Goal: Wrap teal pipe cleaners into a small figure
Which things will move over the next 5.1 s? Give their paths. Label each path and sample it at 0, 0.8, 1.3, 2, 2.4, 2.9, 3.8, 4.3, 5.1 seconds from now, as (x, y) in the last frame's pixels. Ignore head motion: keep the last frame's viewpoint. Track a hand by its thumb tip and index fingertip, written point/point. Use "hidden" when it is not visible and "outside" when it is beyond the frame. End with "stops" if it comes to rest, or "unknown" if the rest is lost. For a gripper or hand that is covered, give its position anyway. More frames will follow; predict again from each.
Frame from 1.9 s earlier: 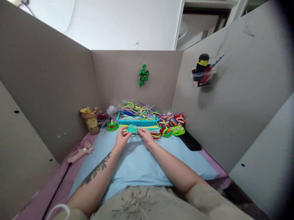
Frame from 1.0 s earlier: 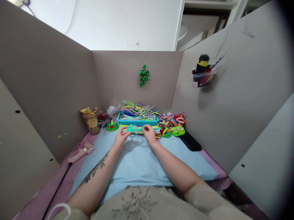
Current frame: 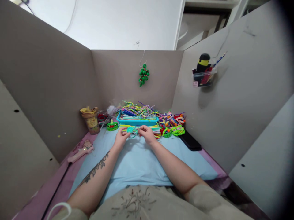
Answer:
teal pipe cleaner figure: (130, 130) (133, 130) (133, 131) (135, 129) (138, 127) (133, 129) (133, 130) (132, 130) (130, 129)
left hand: (132, 132)/(128, 129) (133, 133)/(130, 129) (133, 133)/(130, 129) (135, 137)/(131, 126) (135, 146)/(132, 124) (127, 127)/(131, 125) (134, 133)/(131, 127) (134, 133)/(131, 127) (131, 132)/(127, 127)
right hand: (138, 129)/(139, 131) (140, 128)/(141, 130) (134, 137)/(139, 139) (139, 130)/(140, 133) (142, 127)/(142, 130) (138, 130)/(138, 133) (137, 131)/(138, 131) (136, 131)/(136, 133) (131, 138)/(132, 139)

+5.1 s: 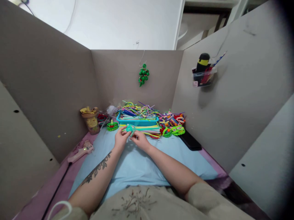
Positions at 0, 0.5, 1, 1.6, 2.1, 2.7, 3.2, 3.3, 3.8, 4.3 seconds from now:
teal pipe cleaner figure: (130, 129) (131, 129) (133, 130) (134, 131) (135, 132) (137, 128) (133, 128) stops
left hand: (131, 132)/(128, 127) (133, 132)/(129, 127) (135, 134)/(132, 128) (135, 135)/(132, 128) (135, 136)/(134, 129) (134, 134)/(133, 133) (133, 132)/(133, 136) (133, 132)/(132, 136) (135, 134)/(128, 127) (136, 135)/(131, 128)
right hand: (131, 138)/(132, 139) (134, 134)/(135, 131) (136, 132)/(138, 134) (138, 130)/(138, 129) (138, 131)/(140, 134) (140, 128)/(142, 131) (135, 131)/(138, 134) stops

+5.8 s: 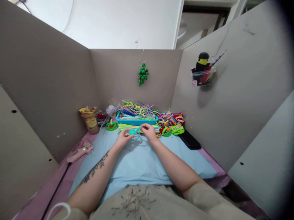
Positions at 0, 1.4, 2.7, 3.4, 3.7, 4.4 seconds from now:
teal pipe cleaner figure: (132, 133) (133, 131) (125, 128) (132, 131) (132, 131) (134, 134)
left hand: (135, 135)/(131, 131) (133, 135)/(131, 130) (128, 130)/(122, 127) (135, 134)/(130, 130) (135, 134)/(130, 130) (136, 138)/(132, 132)
right hand: (141, 128)/(141, 128) (135, 137)/(134, 133) (130, 150)/(130, 143) (136, 131)/(138, 132) (136, 131)/(137, 130) (136, 135)/(139, 136)

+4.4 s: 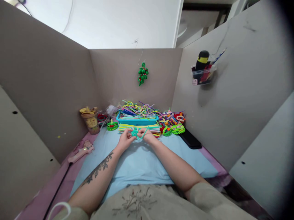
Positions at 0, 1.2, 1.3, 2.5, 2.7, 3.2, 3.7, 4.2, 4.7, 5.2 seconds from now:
teal pipe cleaner figure: (135, 133) (133, 132) (133, 132) (135, 136) (136, 137) (136, 127) (132, 129) (130, 128) (130, 129) (132, 130)
left hand: (136, 138)/(132, 132) (136, 135)/(131, 131) (135, 135)/(131, 131) (137, 139)/(136, 135) (137, 141)/(136, 136) (135, 134)/(132, 127) (133, 132)/(129, 128) stops
right hand: (136, 135)/(139, 136) (136, 132)/(139, 134) (136, 132)/(139, 135) (137, 132)/(138, 132) (137, 134)/(139, 136) (139, 126)/(141, 129) (135, 131)/(139, 133) (142, 128)/(140, 125) (141, 129)/(137, 128) (136, 132)/(137, 131)

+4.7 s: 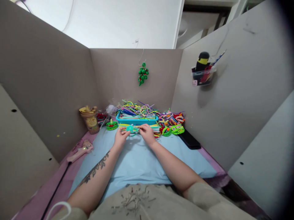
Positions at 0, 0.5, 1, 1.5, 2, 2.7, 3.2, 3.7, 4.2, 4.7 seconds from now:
right hand: (141, 129)/(137, 128) (136, 132)/(137, 131) (133, 135)/(135, 129) (131, 137)/(133, 134) (135, 131)/(136, 131) (137, 130)/(136, 130) (137, 130)/(136, 131) (136, 130)/(137, 129) (136, 131)/(137, 134) (137, 131)/(135, 129)

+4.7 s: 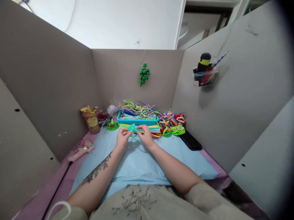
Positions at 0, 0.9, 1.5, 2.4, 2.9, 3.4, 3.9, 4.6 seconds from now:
teal pipe cleaner figure: (132, 128) (132, 128) (132, 129) (132, 130) (133, 130) (138, 126) (132, 130) (133, 131)

